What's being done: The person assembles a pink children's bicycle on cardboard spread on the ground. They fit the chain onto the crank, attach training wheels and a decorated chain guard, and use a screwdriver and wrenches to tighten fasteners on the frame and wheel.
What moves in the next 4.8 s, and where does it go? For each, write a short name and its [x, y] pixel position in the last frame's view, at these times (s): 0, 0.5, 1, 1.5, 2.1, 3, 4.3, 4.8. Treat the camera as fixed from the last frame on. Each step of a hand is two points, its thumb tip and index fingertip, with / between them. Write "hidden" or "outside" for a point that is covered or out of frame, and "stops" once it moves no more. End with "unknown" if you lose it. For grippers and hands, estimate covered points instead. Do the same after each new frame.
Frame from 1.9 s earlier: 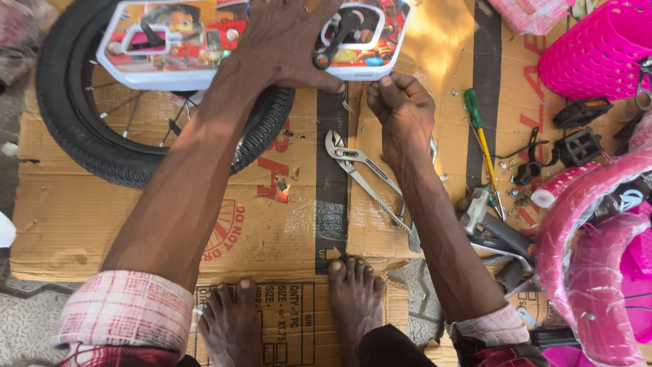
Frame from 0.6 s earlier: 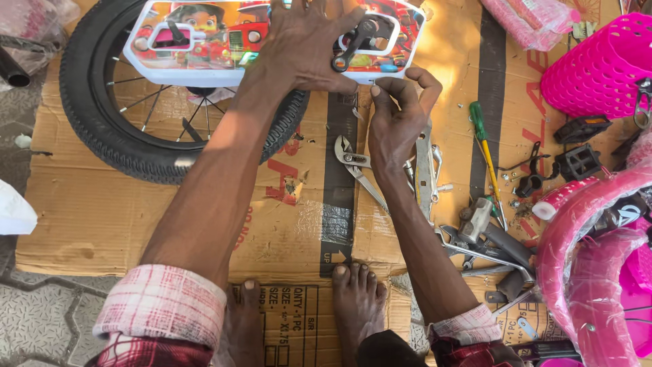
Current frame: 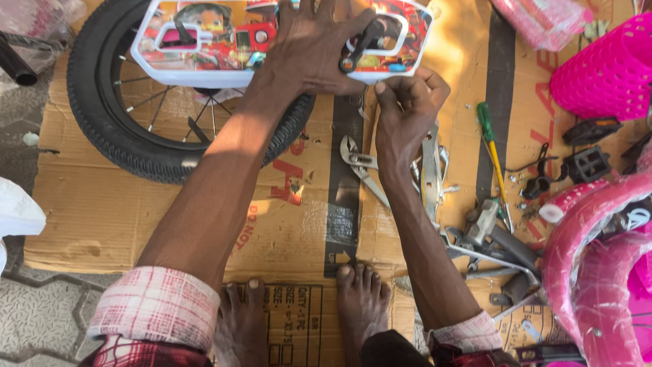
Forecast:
left hand: [363, 94]/[369, 10] [355, 94]/[365, 15] [353, 95]/[365, 17] [372, 92]/[366, 52] [352, 100]/[365, 16] [351, 96]/[362, 3] [343, 90]/[366, 3] [338, 92]/[366, 9]
right hand: [380, 85]/[390, 82] [382, 88]/[394, 86] [383, 91]/[387, 89] [401, 93]/[404, 88] [384, 89]/[394, 81] [381, 88]/[385, 82] [378, 76]/[384, 78] [377, 82]/[385, 79]

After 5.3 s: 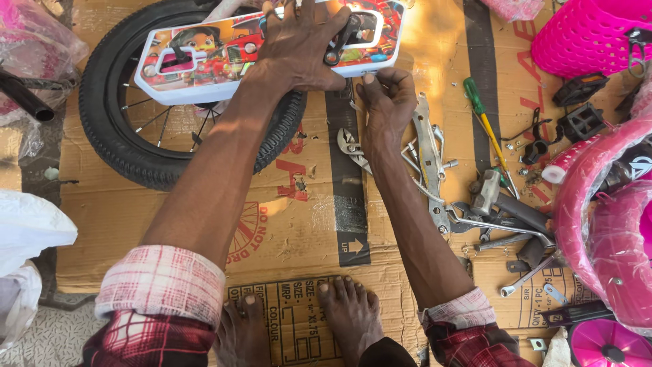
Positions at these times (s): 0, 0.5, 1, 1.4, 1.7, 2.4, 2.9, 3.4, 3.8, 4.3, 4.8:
green and yellow screwdriver: [489, 131] [489, 131] [489, 131] [489, 131] [486, 123] [549, 46] [394, 159] [404, 164] stops
left hand: [331, 91]/[344, 11] [336, 90]/[344, 9] [342, 90]/[347, 4] [348, 59]/[353, 19] [363, 83]/[365, 23] [362, 83]/[365, 37] [375, 87]/[365, 41] [376, 83]/[367, 41] [369, 80]/[369, 37] [363, 80]/[367, 39] [363, 83]/[367, 38]
right hand: [367, 72]/[378, 70] [365, 69]/[375, 73] [367, 59]/[358, 72] [383, 83]/[366, 96] [492, 133]/[506, 124] [529, 98]/[523, 89] [424, 217]/[420, 195] [420, 211]/[432, 188] [423, 215]/[435, 189] [418, 210]/[425, 186] [434, 197]/[417, 190]

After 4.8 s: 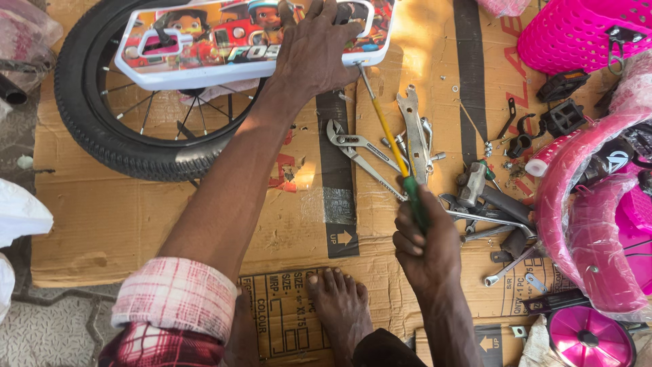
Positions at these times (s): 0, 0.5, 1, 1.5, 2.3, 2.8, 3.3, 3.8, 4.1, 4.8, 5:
pink children's bicycle: [209, 70] [209, 70] [209, 70] [209, 70] [209, 70] [250, 29] [272, 12] [271, 20] [263, 21] outside outside
white cartoon-printed chain guard: [255, 41] [257, 39] [256, 38] [257, 38] [266, 36] [281, 37] [272, 49] [277, 80] [279, 108] [247, 35] [243, 42]
green and yellow screwdriver: [395, 151] [389, 150] [382, 151] [382, 151] [381, 185] [403, 167] [419, 181] stops
left hand: [353, 74]/[357, 29] [356, 74]/[359, 28] [353, 74]/[359, 26] [351, 72]/[359, 25] [315, 40]/outside [151, 5]/[154, 28] outside/[181, 3] [240, 41]/[210, 53] [261, 79]/[225, 61] [235, 26]/outside [294, 48]/outside
right hand: [423, 188]/[406, 182] [408, 180]/[396, 173] [402, 182]/[388, 178] [400, 177]/[383, 170] [390, 190]/[385, 180] [413, 199]/[425, 183] [431, 17]/[438, 19] outside/[353, 3] outside outside outside

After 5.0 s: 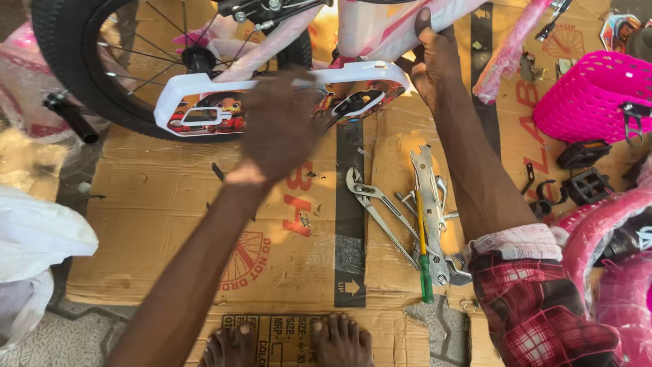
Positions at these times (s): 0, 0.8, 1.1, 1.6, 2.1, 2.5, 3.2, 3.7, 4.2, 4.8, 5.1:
pink children's bicycle: [285, 51] [302, 64] [294, 65] [283, 68] [291, 71] [287, 69] [284, 70] [283, 73] [287, 73] [290, 67] [289, 67]
white cartoon-printed chain guard: [282, 100] [271, 116] [274, 115] [274, 113] [280, 120] [283, 117] [282, 117] [285, 121] [281, 120] stops
long flat steel wrench: [431, 214] [431, 214] [431, 214] [429, 214] [432, 204] [450, 113] [439, 44] [434, 48] [447, 58] [443, 116] [442, 111]
left hand: [324, 112]/[301, 74] [334, 122]/[330, 107] [334, 124]/[334, 96] [336, 120]/[334, 83] [322, 125]/[325, 94] [324, 113]/[316, 71] [332, 122]/[315, 48] [329, 110]/[325, 51] [334, 108]/[328, 43] [328, 112]/[344, 86] [324, 115]/[344, 87]
right hand: [424, 11]/[427, 2] [418, 34]/[424, 30] [420, 170]/[438, 160] [440, 199]/[440, 197] [430, 195]/[440, 193] [435, 107]/[419, 80] [424, 60]/[402, 49] [420, 63]/[389, 51] [424, 64]/[396, 55] [434, 100]/[440, 72] [425, 104]/[425, 81]

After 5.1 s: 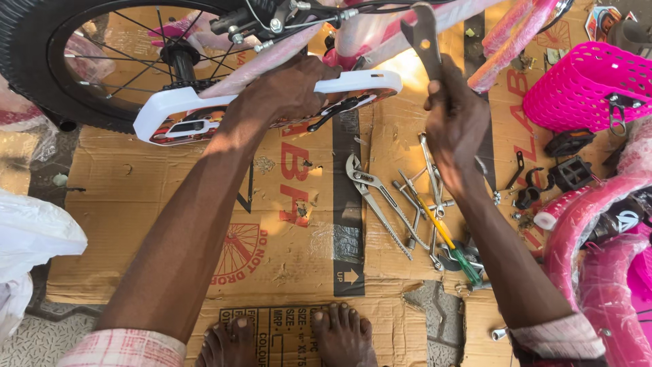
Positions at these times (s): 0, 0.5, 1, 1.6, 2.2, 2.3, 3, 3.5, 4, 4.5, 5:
white cartoon-printed chain guard: [267, 105] [268, 105] [267, 104] [267, 105] [266, 105] [266, 105] [263, 102] [263, 102] [254, 104] [260, 104] [264, 104]
long flat steel wrench: [445, 97] [433, 100] [440, 104] [411, 203] stops
left hand: [317, 101]/[337, 72] [319, 96]/[336, 72] [318, 93]/[336, 69] [317, 85]/[327, 73] [322, 99]/[333, 71] [324, 100]/[335, 69] [317, 97]/[334, 67] [324, 91]/[327, 65] [361, 87]/[352, 58] [360, 83]/[359, 64] [362, 83]/[362, 60]
right hand: [421, 90]/[422, 67] [420, 87]/[417, 72] [422, 89]/[418, 81] [400, 161]/[403, 158] [363, 105]/[362, 59] [364, 105]/[364, 61] [358, 101]/[363, 57] [362, 87]/[365, 67] [361, 87]/[360, 61] [431, 65]/[434, 60] [454, 124]/[453, 119]

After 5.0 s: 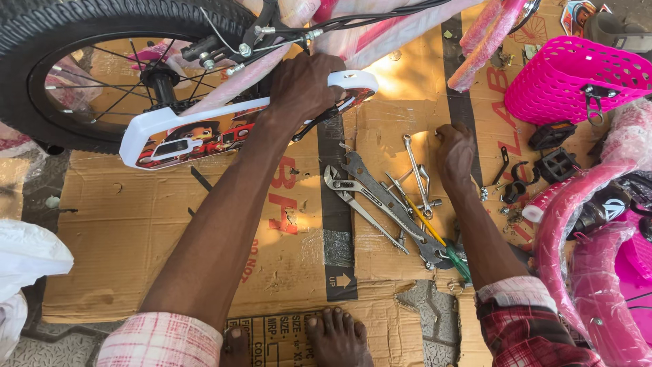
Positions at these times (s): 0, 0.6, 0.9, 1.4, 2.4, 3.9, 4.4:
pink children's bicycle: [265, 61] [262, 65] [263, 66] [263, 66] [265, 71] [245, 92] [252, 79]
right hand: [436, 127]/[435, 122] [395, 102]/[397, 99] [361, 83]/[359, 74] [355, 80]/[353, 71] [350, 79]/[352, 71] [360, 81]/[349, 71] [366, 85]/[352, 74]

